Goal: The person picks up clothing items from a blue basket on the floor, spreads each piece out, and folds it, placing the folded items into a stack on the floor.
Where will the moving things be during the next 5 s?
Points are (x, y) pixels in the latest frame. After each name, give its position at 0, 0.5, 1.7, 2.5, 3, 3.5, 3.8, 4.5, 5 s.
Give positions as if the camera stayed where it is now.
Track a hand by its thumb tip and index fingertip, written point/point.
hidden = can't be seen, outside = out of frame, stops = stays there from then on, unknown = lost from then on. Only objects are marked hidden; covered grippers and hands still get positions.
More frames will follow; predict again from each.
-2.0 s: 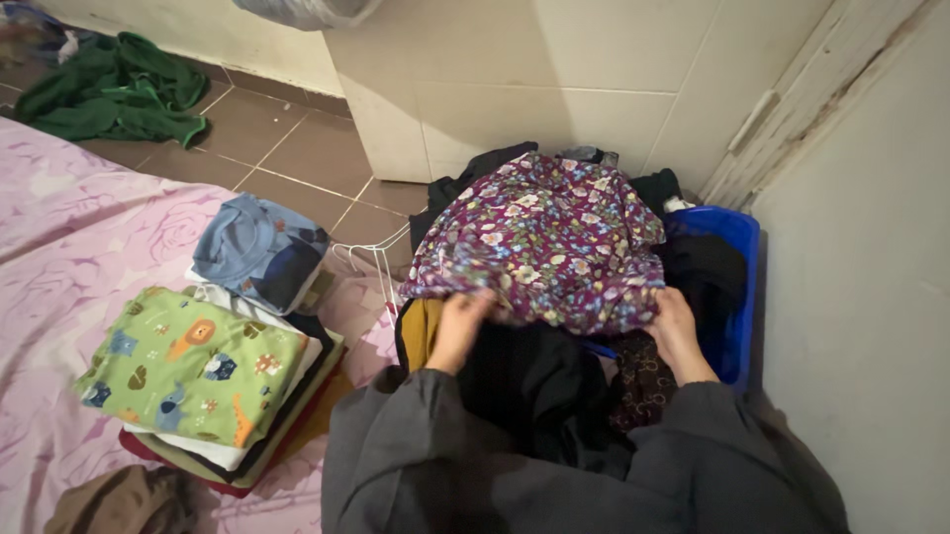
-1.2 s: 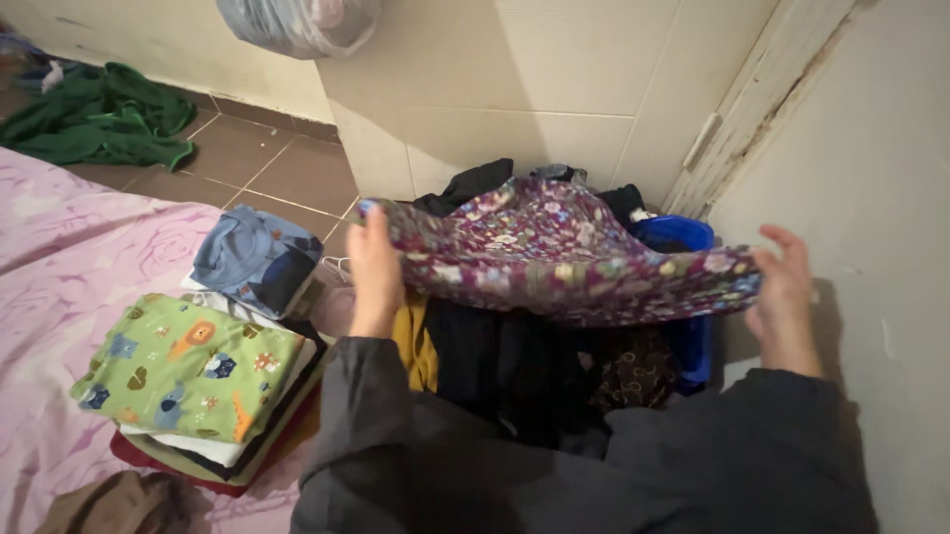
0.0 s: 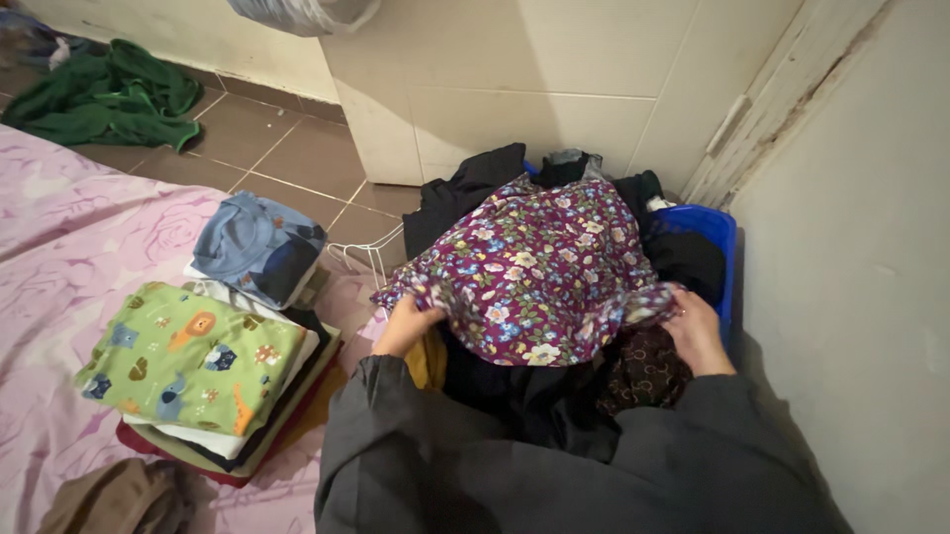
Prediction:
purple floral garment: (531, 270) (544, 268) (555, 287) (535, 313) (529, 290) (530, 289) (527, 429) (538, 381) (536, 373)
left hand: (443, 311)/(442, 297) (411, 275)/(414, 273) (350, 250)/(350, 263) (368, 324)/(361, 295) (479, 332)/(483, 320) (410, 336)/(418, 326) (470, 430)/(479, 423) (329, 306)/(319, 294) (345, 299)/(343, 291)
right hand: (675, 288)/(662, 286) (684, 313)/(710, 303) (829, 303)/(819, 272) (696, 374)/(691, 339) (592, 360)/(592, 323) (577, 346)/(569, 329) (587, 532)/(552, 488) (789, 302)/(785, 288) (750, 304)/(746, 301)

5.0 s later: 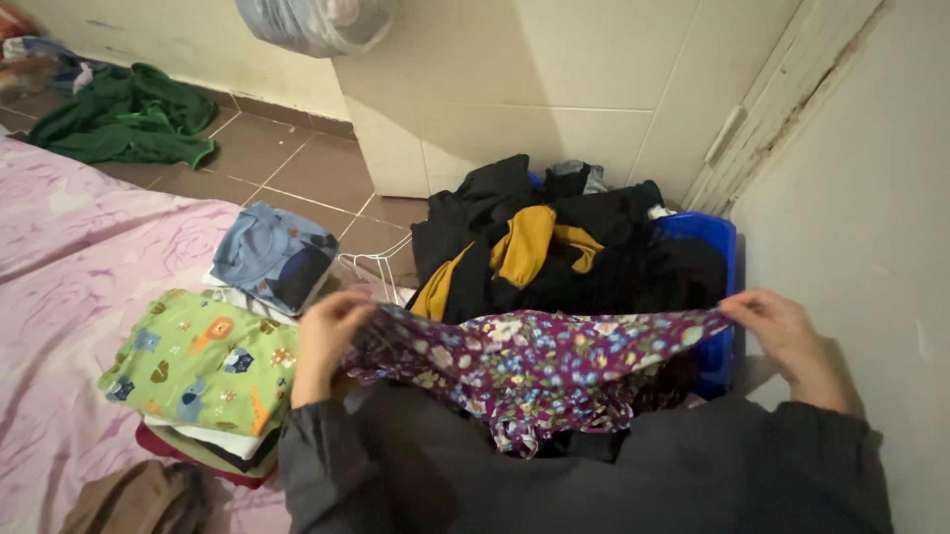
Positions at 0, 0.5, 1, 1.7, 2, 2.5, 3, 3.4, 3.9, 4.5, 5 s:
purple floral garment: (534, 368) (531, 353) (516, 352) (521, 341) (478, 344) (482, 350) (514, 354) (528, 357) (532, 361) (560, 276) (597, 143)
left hand: (353, 300)/(350, 293) (399, 292)/(389, 281) (384, 289)/(378, 279) (351, 276)/(336, 274) (350, 275)/(338, 272) (392, 276)/(381, 268) (472, 275)/(480, 266) (484, 301)/(484, 290) (479, 309)/(479, 299) (504, 138)/(510, 132) (541, 52)/(534, 37)
right hand: (735, 299)/(731, 297) (673, 303)/(668, 295) (630, 283)/(620, 272) (679, 262)/(678, 252) (521, 264)/(516, 259) (486, 292)/(490, 278) (495, 308)/(493, 297) (578, 283)/(576, 277) (574, 300)/(569, 295) (654, 137)/(640, 129) (749, 63)/(739, 46)

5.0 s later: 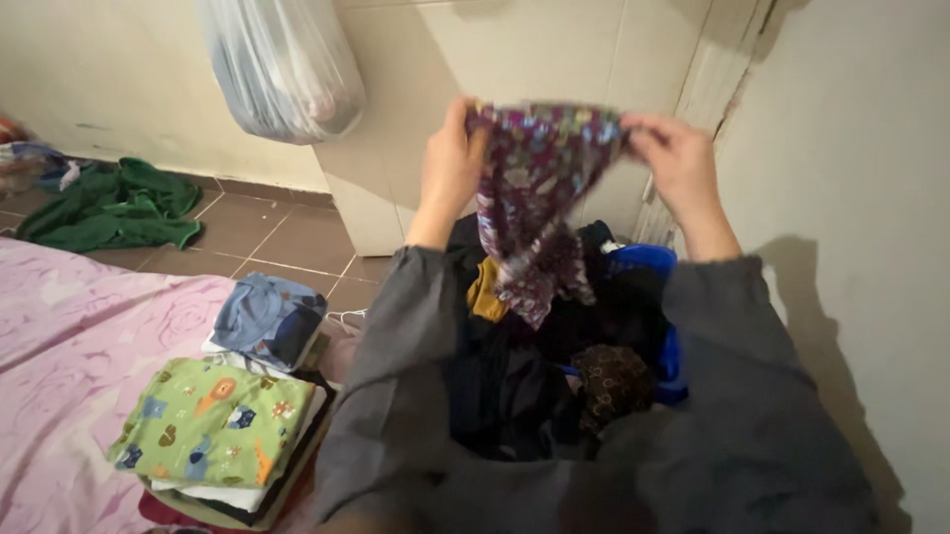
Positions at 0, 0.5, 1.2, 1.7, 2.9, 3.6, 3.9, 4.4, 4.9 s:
purple floral garment: (537, 193) (535, 338) (578, 256) (527, 337) (533, 338) (353, 325) (104, 300) (231, 428) (229, 420)
left hand: (483, 125)/(476, 114) (477, 373)/(488, 365) (505, 250)/(508, 235) (441, 380)/(447, 376) (480, 376)/(496, 359) (220, 344)/(212, 305) (96, 421)/(88, 386) (239, 396)/(206, 384) (272, 384)/(234, 375)
right hand: (644, 124)/(635, 112) (609, 404)/(599, 395) (658, 258)/(659, 245) (594, 418)/(575, 399) (532, 424)/(532, 371) (375, 257)/(360, 237) (271, 288)/(240, 273) (265, 417)/(250, 391) (303, 417)/(294, 383)

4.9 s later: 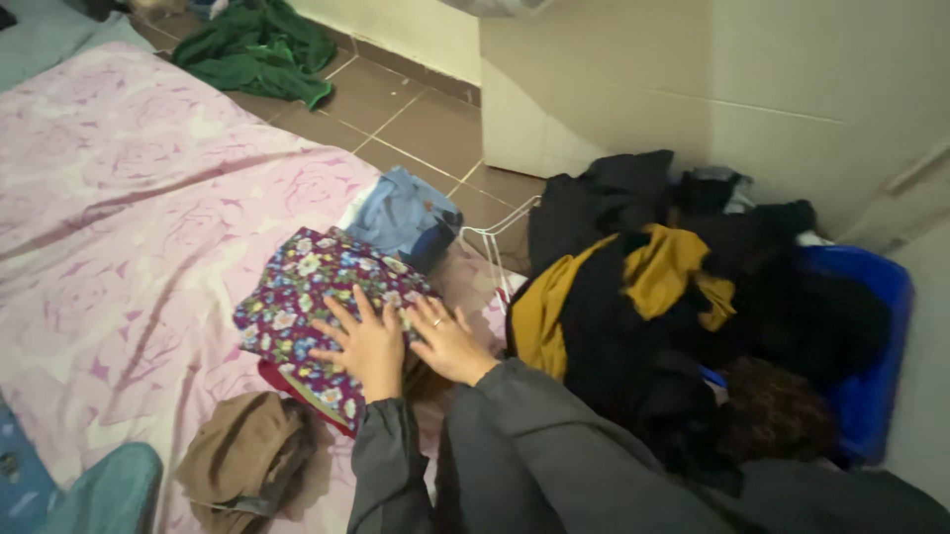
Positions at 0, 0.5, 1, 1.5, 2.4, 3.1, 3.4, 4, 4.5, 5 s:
purple floral garment: (327, 309) (295, 321) stops
dark green garment with white trim: (779, 220) (779, 220) (779, 220) (779, 220) (779, 220) (732, 213) (740, 204) (706, 290) (683, 368) (678, 357)
small grey sock: hidden hidden hidden hidden hidden hidden hidden (648, 241) (646, 351) (656, 338)
brown patterned garment: (779, 412) (779, 412) (711, 397) (759, 375) stops
black and mustard garment: (616, 304) (616, 304) (607, 300) (613, 292) (581, 297) (539, 313) stops
left hand: (391, 304)/(355, 285) (651, 381)/(637, 321) (622, 359)/(636, 339) (670, 356)/(657, 302) (675, 329)/(667, 276) (642, 311)/(643, 290) (644, 317)/(639, 290) (642, 315)/(634, 303) (651, 377)/(645, 352) (639, 352)/(648, 338)
right hand: (415, 346)/(411, 308) (719, 394)/(744, 351) (693, 396)/(682, 378) (754, 281)/(769, 269) (661, 297)/(663, 301) (713, 232)/(721, 212) (714, 230)/(718, 233) (676, 355)/(687, 357) (663, 506)/(668, 498) (663, 390)/(698, 343)

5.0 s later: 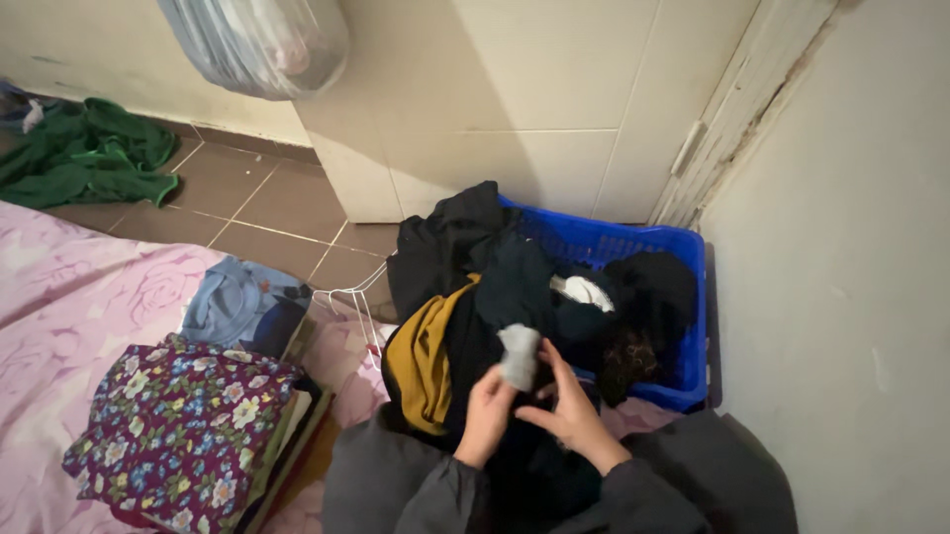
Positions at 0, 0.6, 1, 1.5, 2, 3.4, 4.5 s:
dark green garment with white trim: (531, 371) (514, 384) (508, 373) (506, 378) (505, 387) (526, 367) (521, 389)
small grey sock: (518, 356) (631, 258) stops
left hand: (503, 373)/(511, 358) (440, 359)/(429, 333) (544, 429)/(525, 411) (476, 395)/(490, 380) (439, 376)/(443, 360) (477, 368)/(484, 360) (472, 340)/(458, 283)
right hand: (525, 405)/(545, 353) (568, 356)/(576, 335) (548, 384)/(554, 375) (512, 404)/(518, 352) (531, 404)/(533, 367) (579, 427)/(573, 409) (601, 337)/(640, 287)

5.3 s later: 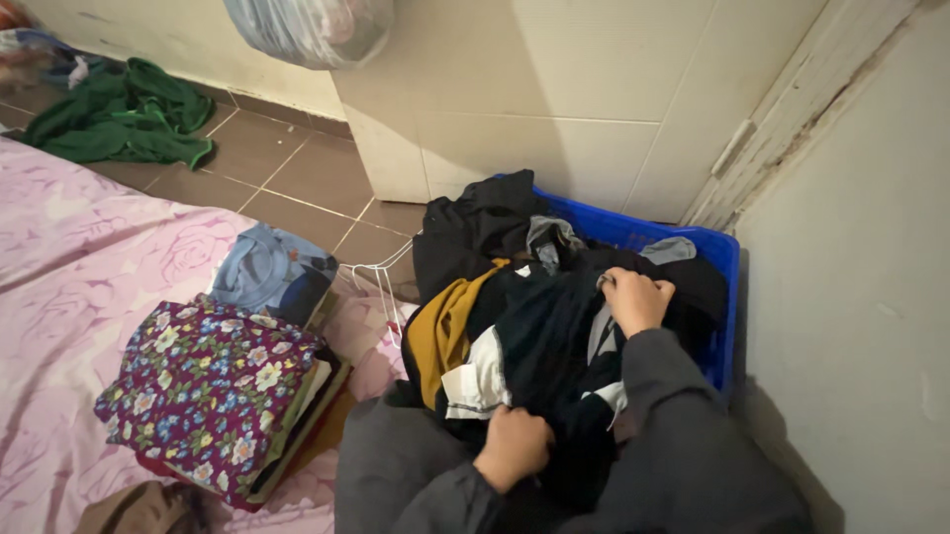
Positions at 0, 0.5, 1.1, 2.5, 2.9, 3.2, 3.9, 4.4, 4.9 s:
dark green garment with white trim: (542, 363) (545, 357) (537, 357) (557, 378) (560, 385) (551, 362) (531, 380) (551, 378) (544, 362)
left hand: (542, 450)/(540, 448) (529, 358)/(540, 335) (548, 381)/(540, 367) (569, 386)/(548, 357) (550, 332)/(549, 332) (457, 256)/(473, 261) (519, 363)/(509, 340) (527, 342)/(496, 319) (458, 270)/(450, 247)
right hand: (600, 283)/(601, 282) (573, 392)/(560, 357) (557, 339)/(573, 326) (585, 349)/(586, 348) (601, 411)/(607, 370) (650, 351)/(642, 343) (558, 366)/(554, 357) (598, 312)/(586, 298) (655, 292)/(661, 261)

